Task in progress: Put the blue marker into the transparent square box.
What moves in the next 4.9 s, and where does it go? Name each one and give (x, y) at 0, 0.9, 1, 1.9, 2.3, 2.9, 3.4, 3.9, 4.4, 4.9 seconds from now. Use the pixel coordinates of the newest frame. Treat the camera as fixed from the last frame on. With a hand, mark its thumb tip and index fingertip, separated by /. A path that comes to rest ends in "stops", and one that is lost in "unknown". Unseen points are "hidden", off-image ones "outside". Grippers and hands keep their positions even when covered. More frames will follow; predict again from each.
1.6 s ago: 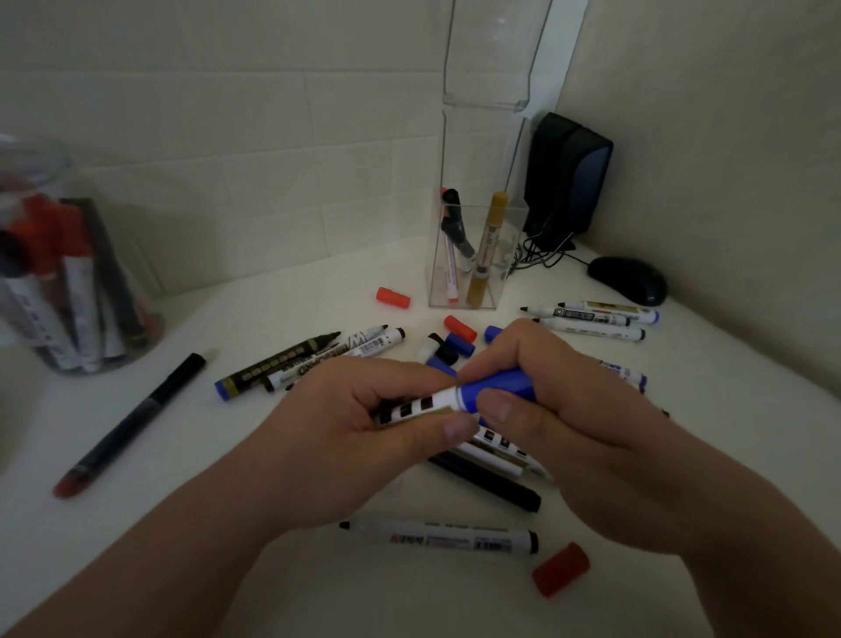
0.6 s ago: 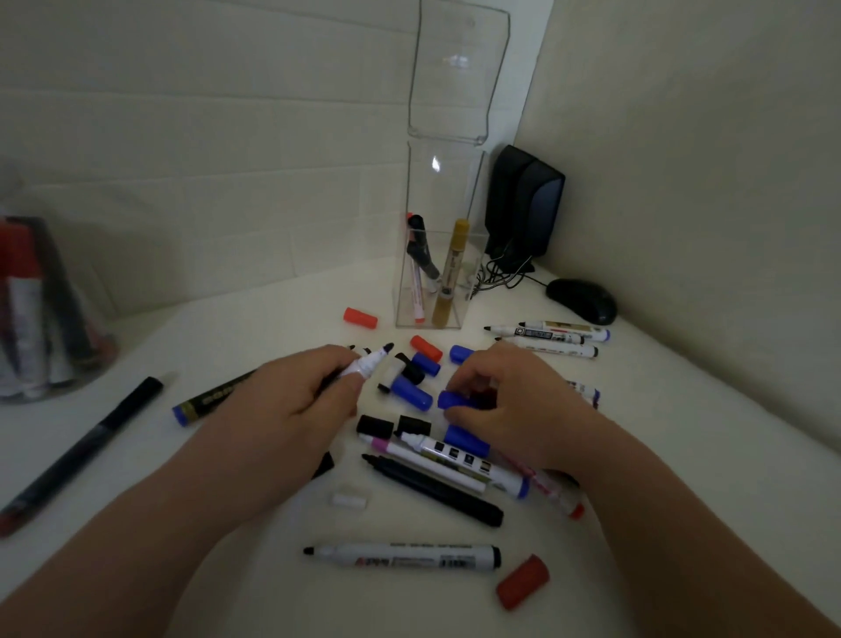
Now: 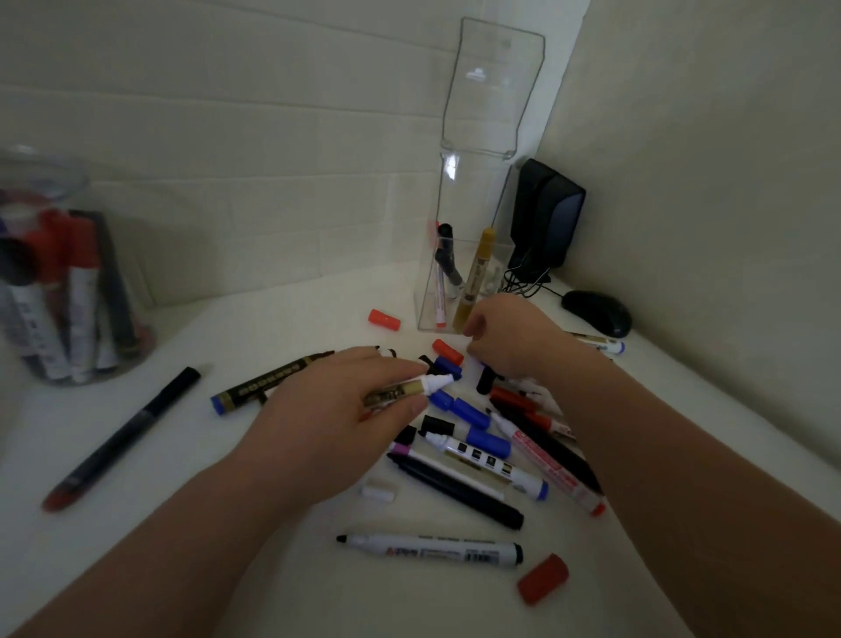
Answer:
white marker with gold label and blue end: (392, 393) (393, 387) (392, 387) (397, 419) (409, 424) (421, 366) (486, 189) (462, 288) stops
blue marker cap: (488, 359) (482, 359) (479, 371) (473, 414) (460, 417) (474, 333) (517, 146) (468, 258) stops
left hand: (422, 393)/(436, 359) (424, 384)/(438, 353) (423, 381)/(439, 348) (443, 426)/(458, 397) (452, 430)/(455, 399) (394, 333)/(399, 346) (337, 318)/(315, 370) (369, 340)/(340, 386) (400, 362)/(366, 404) (404, 364)/(368, 408)
right hand: (471, 345)/(465, 331) (496, 352)/(479, 348) (502, 360)/(481, 358) (471, 429)/(460, 403) (472, 415)/(460, 426) (455, 344)/(452, 341) (508, 145)/(520, 118) (544, 298)/(537, 286) (552, 386)/(546, 378) (540, 390)/(550, 381)

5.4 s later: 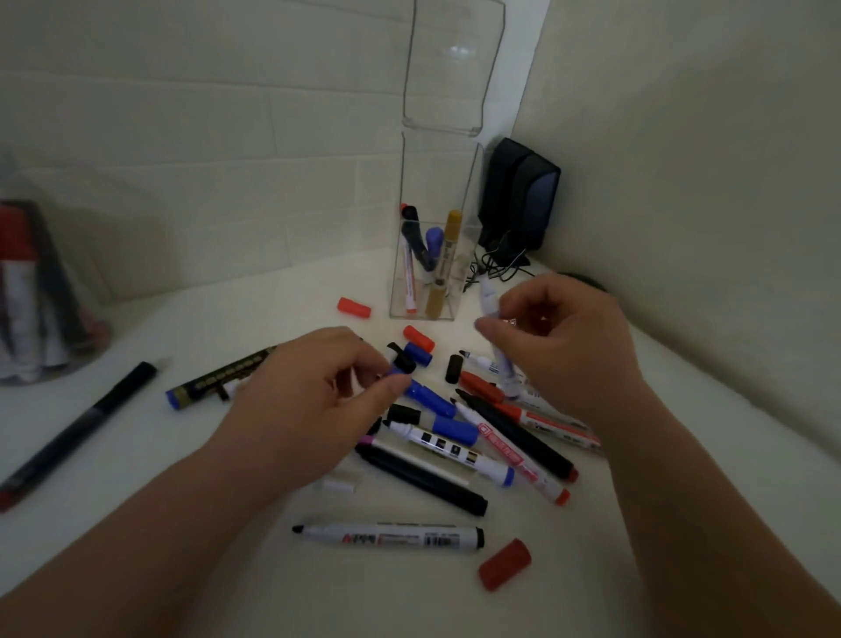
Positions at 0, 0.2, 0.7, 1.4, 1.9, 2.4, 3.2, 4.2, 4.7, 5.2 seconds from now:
white marker with blue lettering: (499, 339) (399, 348) (345, 335) (359, 352) (363, 365) (367, 373) (365, 369) (351, 407) (369, 402) (343, 378)
small blue marker cap: (418, 354) (418, 354) (418, 354) (424, 361) (457, 331) (453, 344) (464, 320) (426, 390) (414, 391) (388, 327)
left hand: (404, 375)/(392, 378) (417, 385)/(416, 359) (361, 335)/(372, 317) (377, 349)/(385, 319) (373, 371)/(386, 340) (381, 377)/(393, 347) (381, 372)/(395, 337) (399, 397)/(415, 384) (407, 394)/(415, 378) (374, 333)/(404, 352)
right hand: (483, 322)/(504, 317) (403, 343)/(423, 342) (420, 355)/(391, 326) (416, 355)/(408, 331) (466, 321)/(451, 324) (461, 337)/(445, 341) (481, 315)/(480, 301) (424, 402)/(416, 382) (412, 378)/(414, 390) (456, 333)/(438, 344)

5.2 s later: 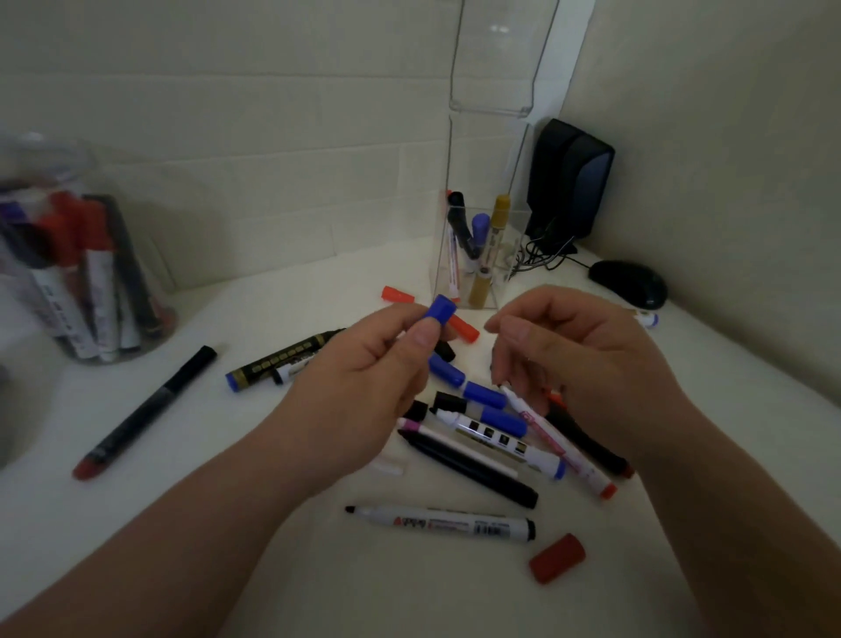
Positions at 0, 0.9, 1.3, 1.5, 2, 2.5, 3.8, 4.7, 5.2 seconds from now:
white marker with blue lettering: (401, 362) (406, 445) (409, 412) (430, 398) (374, 352) (412, 398) (429, 481) (415, 497) (415, 497)
small blue marker cap: (439, 313) (456, 373) (480, 376) (516, 354) (597, 303) (620, 303) (617, 298) (623, 303) (613, 314)
white marker with gold label and blue end: (613, 311) (613, 311) (613, 311) (613, 311) (613, 311) (613, 311) (613, 311) (593, 335) (593, 331)
left hand: (427, 319)/(456, 339) (455, 352)/(454, 401) (453, 416)/(446, 418) unknown
right hand: (510, 320)/(490, 332) (467, 349)/(440, 356) (433, 367)/(476, 398) (442, 314)/(451, 397) (608, 237)/(605, 308) (596, 297)/(581, 287) (620, 321)/(606, 277) (614, 319)/(609, 281) (603, 339)/(593, 296)

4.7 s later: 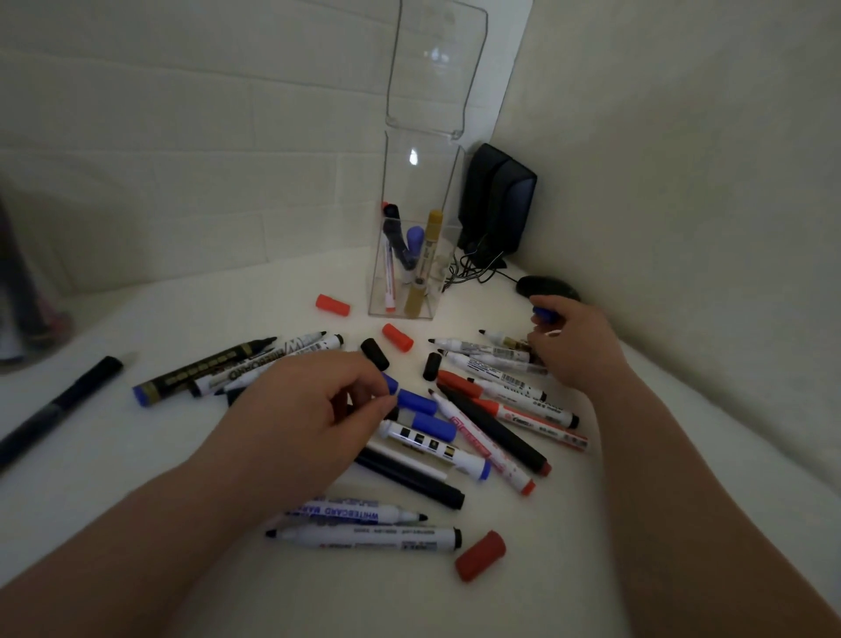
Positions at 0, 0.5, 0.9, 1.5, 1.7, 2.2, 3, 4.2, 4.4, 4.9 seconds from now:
small blue marker cap: (544, 314) (535, 324) (388, 327) (457, 327) (425, 359) (477, 322) hidden hidden hidden hidden
white marker with gold label and blue end: (516, 343) (516, 339) (341, 333) (355, 371) (346, 384) (288, 332) (208, 311) (197, 304) (238, 323) (313, 361)
blue marker cap with clip: (294, 374) (294, 374) (294, 374) (294, 374) (294, 374) (294, 374) (294, 374) (300, 359) (389, 303) (411, 351)
left hand: (391, 402)/(393, 404) (338, 343)/(341, 350) (359, 339)/(382, 330) (386, 374)/(405, 322) (394, 371)/(413, 344) (327, 327)/(331, 303) (219, 291)/(244, 300) (237, 289)/(238, 291) (279, 324)/(271, 304) (347, 370)/(353, 349)
right hand: (536, 329)/(532, 294) (527, 348)/(518, 308) (365, 364)/(371, 295) (454, 330)/(439, 319) (420, 367)/(406, 357) (476, 310)/(461, 311) (356, 382)/(376, 378) (288, 371)/(289, 359) (379, 301)/(371, 299) (413, 365)/(404, 343)

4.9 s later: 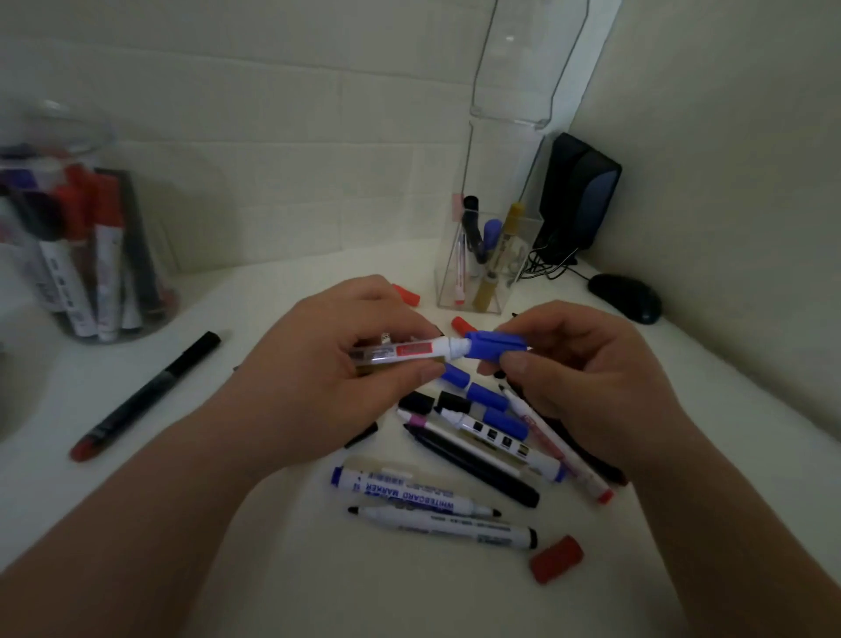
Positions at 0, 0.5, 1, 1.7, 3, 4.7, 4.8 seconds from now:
white marker with gold label and blue end: (407, 350) (413, 369) (414, 377) (431, 361) (489, 264) stops
blue marker cap with clip: (497, 346) (501, 370) (492, 377) (505, 344) (500, 234) stops
left hand: (440, 361)/(443, 340) (451, 374)/(467, 346) (462, 393)/(469, 358) (345, 244)/(437, 299) (374, 331)/(394, 359) (127, 247)/(152, 257) (141, 309)/(142, 311)
right hand: (501, 360)/(493, 338) (508, 387)/(500, 349) (488, 388)/(474, 373) (509, 327)/(487, 344) (527, 373)/(519, 366) unknown

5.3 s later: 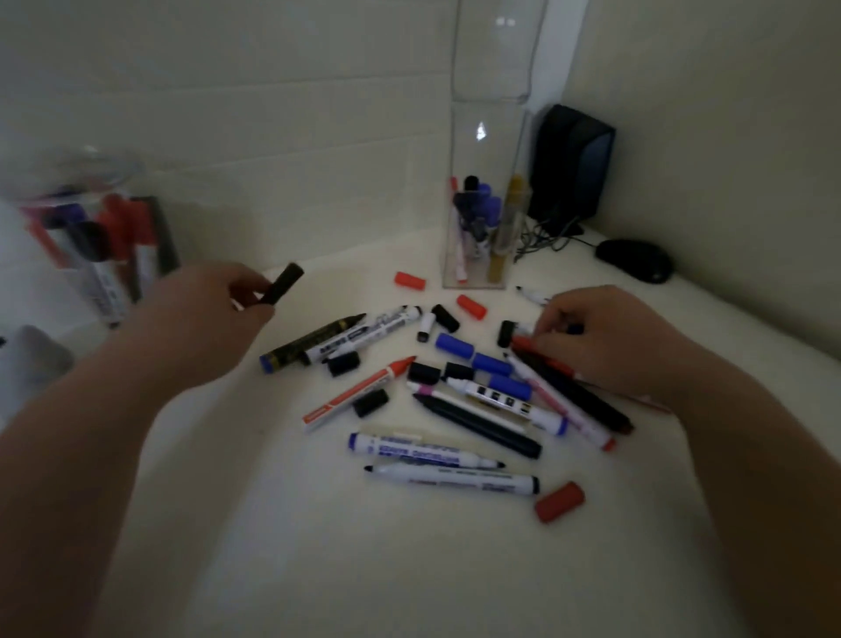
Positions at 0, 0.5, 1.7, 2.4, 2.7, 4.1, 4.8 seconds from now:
small blue marker cap: hidden hidden hidden hidden (537, 300) (546, 291) (509, 332)
black marker with red end: (250, 313) (358, 308) (377, 321) hidden hidden (392, 302) (392, 302)
white marker with black label: (536, 296) (536, 296) (543, 326) (444, 288) (437, 312) (462, 321) (448, 347)
left hand: (263, 303)/(262, 286) (380, 286)/(377, 274) (374, 285)/(385, 288) (463, 293)/(477, 300) (446, 306)/(462, 289) (478, 327)/(506, 294) (482, 329)/(496, 326)
right hand: (521, 334)/(536, 345) (573, 329)/(572, 336) (566, 326)/(567, 328) (457, 328)/(448, 330) (534, 300)/(506, 279) (544, 283)/(535, 268) (516, 334)/(510, 322)

